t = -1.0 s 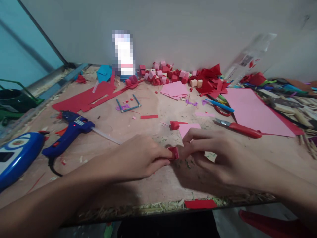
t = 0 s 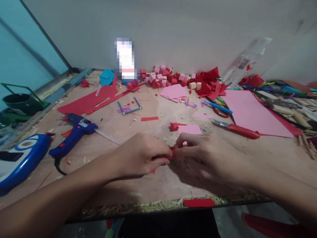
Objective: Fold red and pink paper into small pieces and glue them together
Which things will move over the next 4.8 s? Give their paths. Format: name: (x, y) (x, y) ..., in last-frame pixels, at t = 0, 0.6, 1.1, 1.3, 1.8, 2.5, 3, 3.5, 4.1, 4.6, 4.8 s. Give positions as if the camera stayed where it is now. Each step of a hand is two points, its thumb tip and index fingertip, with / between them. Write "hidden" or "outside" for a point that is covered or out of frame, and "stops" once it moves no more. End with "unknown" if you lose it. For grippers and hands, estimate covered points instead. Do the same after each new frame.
left hand: (169, 160)/(171, 163) (170, 160)/(166, 162) (168, 159)/(166, 160) (171, 158)/(167, 157) (170, 160)/(171, 160) (171, 159)/(170, 161) (174, 159)/(173, 160) (175, 159)/(176, 159) (174, 156)/(176, 161) (173, 158)/(175, 162) (176, 160)/(179, 162)
right hand: (183, 157)/(177, 163) (177, 160)/(181, 166) (179, 156)/(186, 164) (178, 155)/(187, 162) (179, 160)/(187, 163) (181, 151)/(184, 159) (178, 158)/(180, 165) (189, 155)/(178, 161) (180, 160)/(181, 166) (184, 148)/(185, 144) (183, 144)/(189, 139)

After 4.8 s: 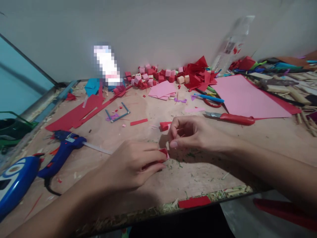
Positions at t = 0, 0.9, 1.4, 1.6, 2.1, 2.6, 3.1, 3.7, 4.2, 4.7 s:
thin wooden toothpick: hidden hidden (166, 145) (166, 145) (175, 135) (171, 142) (171, 141) (169, 135) (168, 131) hidden
left hand: (164, 163)/(169, 165) (161, 162)/(163, 160) (164, 164)/(162, 161) (164, 161)/(162, 161) (165, 161)/(160, 158) (163, 153)/(164, 158) (167, 156)/(170, 159) (158, 138)/(154, 146) (162, 150)/(167, 160) (160, 148)/(163, 154)
right hand: (167, 146)/(175, 140) (167, 151)/(172, 146) (170, 147)/(171, 145) (170, 146)/(171, 143) (169, 144)/(174, 141) (172, 142)/(175, 138) (172, 141)/(174, 137) (188, 126)/(188, 119) (168, 130)/(170, 131) (163, 165)/(153, 145)

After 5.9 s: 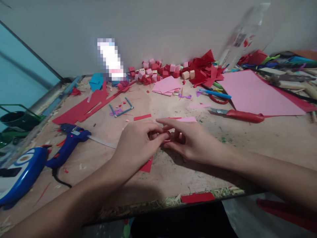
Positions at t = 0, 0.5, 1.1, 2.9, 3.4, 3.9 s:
pink paper cube with red lining: (166, 136) (167, 133) (168, 134) (185, 112) (180, 111) (171, 124)
left hand: (164, 135)/(169, 139) (167, 134)/(163, 140) (171, 131)/(167, 134) (73, 135)/(59, 142) unknown
right hand: (165, 143)/(154, 123) (165, 140)/(157, 127) (167, 135)/(161, 135) (182, 108)/(181, 106) (179, 110)/(177, 110) (168, 128)/(167, 128)

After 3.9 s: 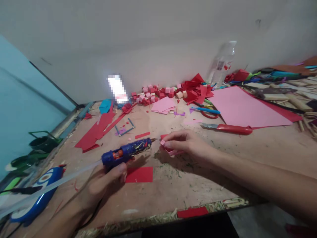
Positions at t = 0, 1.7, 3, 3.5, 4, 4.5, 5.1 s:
pink paper cube with red lining: (164, 142) (164, 144) (174, 129) (173, 131) (178, 126) (172, 136) (173, 139)
blue hot glue gun: hidden (126, 158) (86, 168) stops
right hand: (161, 146)/(161, 146) (161, 146)/(161, 148) (171, 128)/(172, 128) (170, 130)/(170, 129) (174, 126)/(172, 125) (169, 134)/(166, 136) (166, 138)/(172, 139)

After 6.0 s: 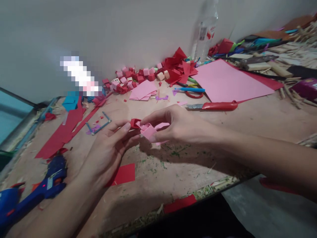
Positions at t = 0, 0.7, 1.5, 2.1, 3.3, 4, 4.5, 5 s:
pink paper cube with red lining: (148, 132) (144, 129) (144, 133) (148, 131) (146, 133) (144, 138) stops
small red folded paper box: (135, 124) (135, 132) (136, 134) (139, 135) (140, 138) stops
left hand: (135, 123)/(135, 122) (138, 126)/(141, 132) (146, 140)/(149, 133) (147, 140)/(151, 135) (148, 141)/(157, 137) (146, 142)/(158, 139) (146, 140)/(156, 136) (145, 140)/(154, 133)
right hand: (150, 141)/(136, 132) (137, 135)/(144, 138) (138, 137)/(145, 140) (141, 127)/(149, 127) (134, 133)/(148, 132) (131, 138)/(151, 136) (138, 135)/(145, 140) (136, 138)/(144, 141)

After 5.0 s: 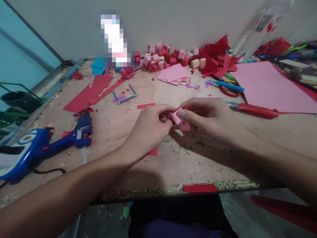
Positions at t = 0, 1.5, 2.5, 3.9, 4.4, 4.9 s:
pink paper cube with red lining: (177, 117) (184, 102) (182, 108) (183, 112) stops
small red folded paper box: (169, 117) (173, 106) (174, 108) (174, 111) stops
left hand: (175, 120)/(185, 116) (179, 108)/(177, 99) (183, 111)/(178, 106) (182, 121)/(185, 108) (180, 120)/(185, 113) (179, 120)/(183, 111)
right hand: (174, 113)/(176, 120) (187, 96)/(178, 97) (180, 109)/(175, 100) (178, 110)/(173, 105) (177, 113)/(174, 111) (178, 112)/(173, 109)

